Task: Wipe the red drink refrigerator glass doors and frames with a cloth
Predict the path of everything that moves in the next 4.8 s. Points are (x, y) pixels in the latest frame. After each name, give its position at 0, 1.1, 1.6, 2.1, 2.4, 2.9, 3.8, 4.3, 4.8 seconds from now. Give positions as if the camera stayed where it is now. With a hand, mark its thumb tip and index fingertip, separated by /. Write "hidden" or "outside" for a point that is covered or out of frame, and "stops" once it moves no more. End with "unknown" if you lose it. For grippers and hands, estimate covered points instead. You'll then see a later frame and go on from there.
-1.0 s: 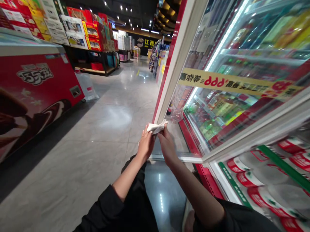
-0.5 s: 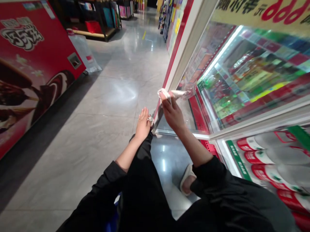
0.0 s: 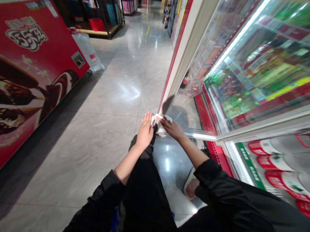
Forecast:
red-framed glass refrigerator door: (252, 26) outside hidden hidden hidden hidden hidden hidden hidden
left hand: (150, 126)/(152, 113) (186, 43)/outside unknown

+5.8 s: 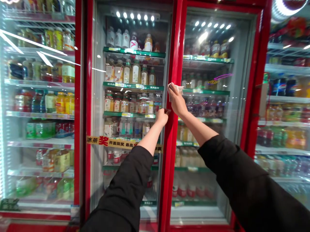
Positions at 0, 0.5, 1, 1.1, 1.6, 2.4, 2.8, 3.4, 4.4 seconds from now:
white cleaning cloth: (174, 90) (172, 85) (173, 54) (174, 43) (176, 11) (166, 11) (159, 4) (167, 6) (151, 4)
red-framed glass refrigerator door: (131, 119) (126, 120) (131, 103) (129, 65) stops
left hand: (170, 111)/(170, 112) (169, 112)/(170, 112) (163, 88)/(169, 84) (164, 75)/(171, 67) (160, 32)/(169, 17) (143, 27)/(147, 15) (134, 29)/(137, 19) (142, 27)/(144, 11) (134, 20)/outside
right hand: (171, 95)/(165, 86) (168, 88)/(166, 79) (169, 60)/(165, 47) (171, 51)/(168, 35) (175, 18)/(169, 4) (165, 19)/(159, 9) (159, 14)/(153, 2) (166, 18)/(159, 3) (152, 14)/(142, 3)

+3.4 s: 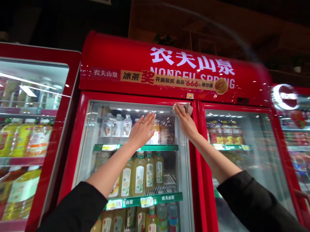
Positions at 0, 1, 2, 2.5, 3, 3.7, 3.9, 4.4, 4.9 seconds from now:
white cleaning cloth: (183, 109) (164, 108) (138, 104) (122, 102) (120, 99) (101, 101) (98, 99) (108, 101) (99, 101)
left hand: (153, 130)/(157, 115) (144, 126)/(147, 111) (124, 122)/(133, 112) (103, 124)/(110, 112) (95, 122)/(98, 107) (87, 119)/(85, 103) (90, 116)/(87, 99) (110, 112)/(111, 99) (104, 108)/(106, 95)
right hand: (181, 118)/(172, 104) (165, 116)/(154, 106) (136, 112)/(124, 103) (124, 110)/(111, 100) (122, 108)/(106, 98) (107, 104)/(97, 96) (107, 104)/(99, 100) (120, 109)/(117, 95) (115, 113)/(116, 98)

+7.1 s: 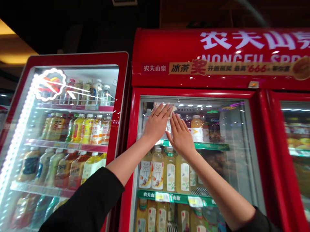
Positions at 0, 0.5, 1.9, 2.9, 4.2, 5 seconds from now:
white cleaning cloth: (166, 110) (179, 109) (209, 109) (235, 110) (241, 114) (226, 110)
left hand: (163, 119)/(171, 108) (174, 117)/(185, 106) (205, 120)/(213, 108) (232, 120)/(239, 110) (237, 123)/(250, 113) (220, 120)/(232, 110)
right hand: (165, 131)/(171, 115) (187, 145)/(189, 131) (239, 128)/(246, 111) (249, 128)/(269, 111) (255, 140)/(268, 120) (251, 143)/(256, 125)

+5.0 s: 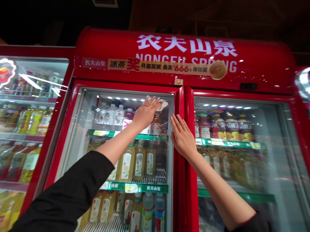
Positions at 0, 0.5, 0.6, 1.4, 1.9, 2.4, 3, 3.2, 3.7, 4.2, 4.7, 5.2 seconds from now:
white cleaning cloth: (157, 104) (147, 100) (148, 100) (141, 109) (132, 110) (125, 110) (113, 101) (115, 105) (102, 103) (91, 104) (83, 105) (79, 110)
left hand: (152, 112)/(163, 103) (144, 109)/(153, 98) (146, 109)/(154, 98) (135, 115)/(146, 110) (125, 116)/(137, 109) (117, 115)/(129, 109) (107, 109)/(118, 100) (110, 113)/(120, 103) (94, 109)/(106, 101) (84, 111)/(94, 102) (80, 114)/(85, 100) (76, 117)/(81, 103)
right hand: (173, 132)/(170, 115) (171, 135)/(163, 121) (170, 134)/(164, 120) (150, 125)/(149, 109) (140, 127)/(142, 114) (135, 123)/(134, 109) (119, 129)/(114, 115) (120, 128)/(115, 114) (99, 122)/(94, 108) (95, 126)/(87, 112) (87, 130)/(77, 115) (88, 131)/(80, 115)

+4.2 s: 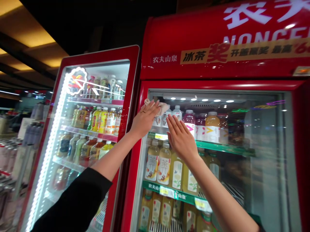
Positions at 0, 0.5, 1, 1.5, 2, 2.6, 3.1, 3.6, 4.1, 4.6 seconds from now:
white cleaning cloth: (159, 107) (152, 108) (149, 113) (152, 114) (154, 112) (156, 116) (159, 117) (176, 121) (191, 125) (207, 125)
left hand: (151, 115)/(162, 105) (148, 117)/(156, 103) (145, 120)/(153, 107) (149, 122)/(156, 111) (150, 120)/(157, 110) (156, 124)/(168, 113) (160, 127)/(172, 115) (169, 129)/(184, 120) (182, 132)/(197, 124) (195, 132)/(212, 123)
right hand: (168, 132)/(167, 118) (159, 136)/(158, 122) (160, 137)/(157, 121) (161, 137)/(156, 120) (160, 138)/(157, 121) (184, 141)/(180, 124) (186, 142)/(184, 127) (199, 149)/(192, 134) (202, 150)/(198, 135) (222, 154)/(216, 137)

